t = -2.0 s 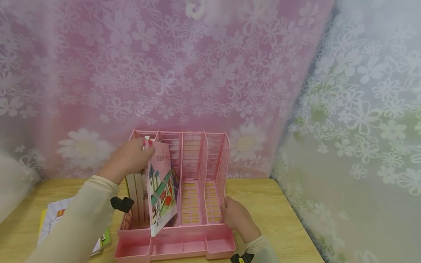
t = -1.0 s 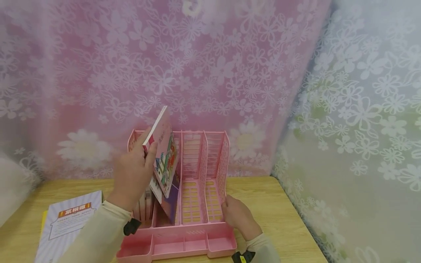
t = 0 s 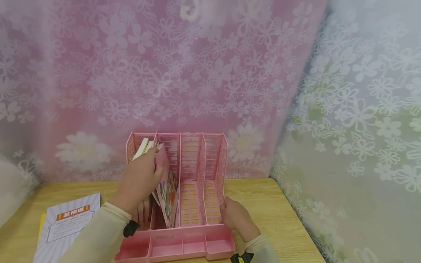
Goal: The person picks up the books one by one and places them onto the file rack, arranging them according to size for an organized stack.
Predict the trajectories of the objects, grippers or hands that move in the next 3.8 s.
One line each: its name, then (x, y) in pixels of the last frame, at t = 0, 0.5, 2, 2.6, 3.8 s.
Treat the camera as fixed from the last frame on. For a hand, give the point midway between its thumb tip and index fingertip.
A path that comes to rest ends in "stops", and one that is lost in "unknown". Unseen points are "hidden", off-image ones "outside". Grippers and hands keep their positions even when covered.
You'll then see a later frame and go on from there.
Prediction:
pink picture book: (166, 184) (164, 186) (164, 183) (163, 182) (175, 178)
left hand: (164, 156) (163, 163) (164, 180) (154, 201) (177, 193)

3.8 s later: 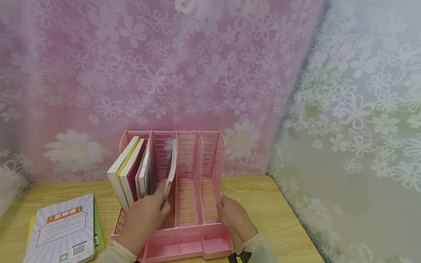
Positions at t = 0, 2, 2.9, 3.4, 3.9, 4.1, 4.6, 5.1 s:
lavender book with red title banner: (62, 231) hidden (85, 209) (84, 187) (99, 207) (97, 210) (101, 210) (101, 210)

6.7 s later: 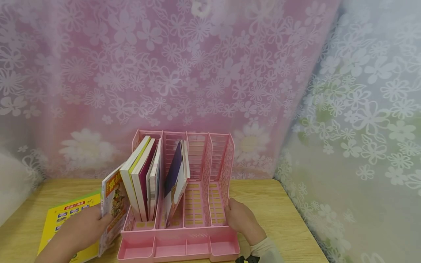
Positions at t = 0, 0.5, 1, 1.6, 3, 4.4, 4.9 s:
lavender book with red title banner: (115, 207) (105, 187) (83, 183) (88, 188) (182, 202) (207, 168) (206, 171)
left hand: (120, 212) (108, 203) (88, 205) (94, 203) (194, 219) (214, 173) (211, 176)

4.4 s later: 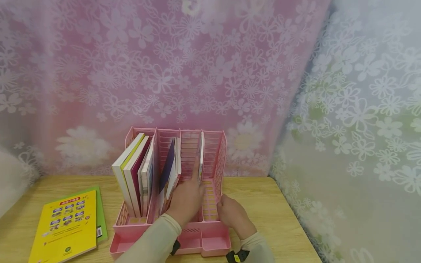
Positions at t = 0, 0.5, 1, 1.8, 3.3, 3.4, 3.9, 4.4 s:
lavender book with red title banner: (200, 165) (199, 168) (198, 170) (198, 171) (196, 177) stops
left hand: (206, 170) (203, 173) (202, 175) (202, 188) (131, 207) (133, 208) (132, 208) (98, 216)

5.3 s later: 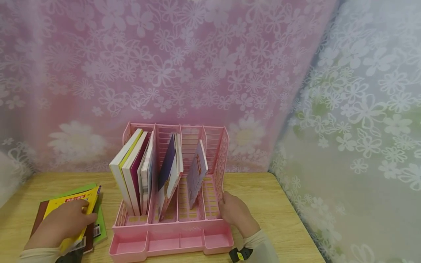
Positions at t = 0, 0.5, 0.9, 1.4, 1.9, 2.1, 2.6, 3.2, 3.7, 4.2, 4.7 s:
yellow book: (71, 218) (89, 200) (88, 197) (87, 193) (97, 183) (103, 198) (102, 192) (107, 192) stops
left hand: (100, 212) (98, 184) unknown

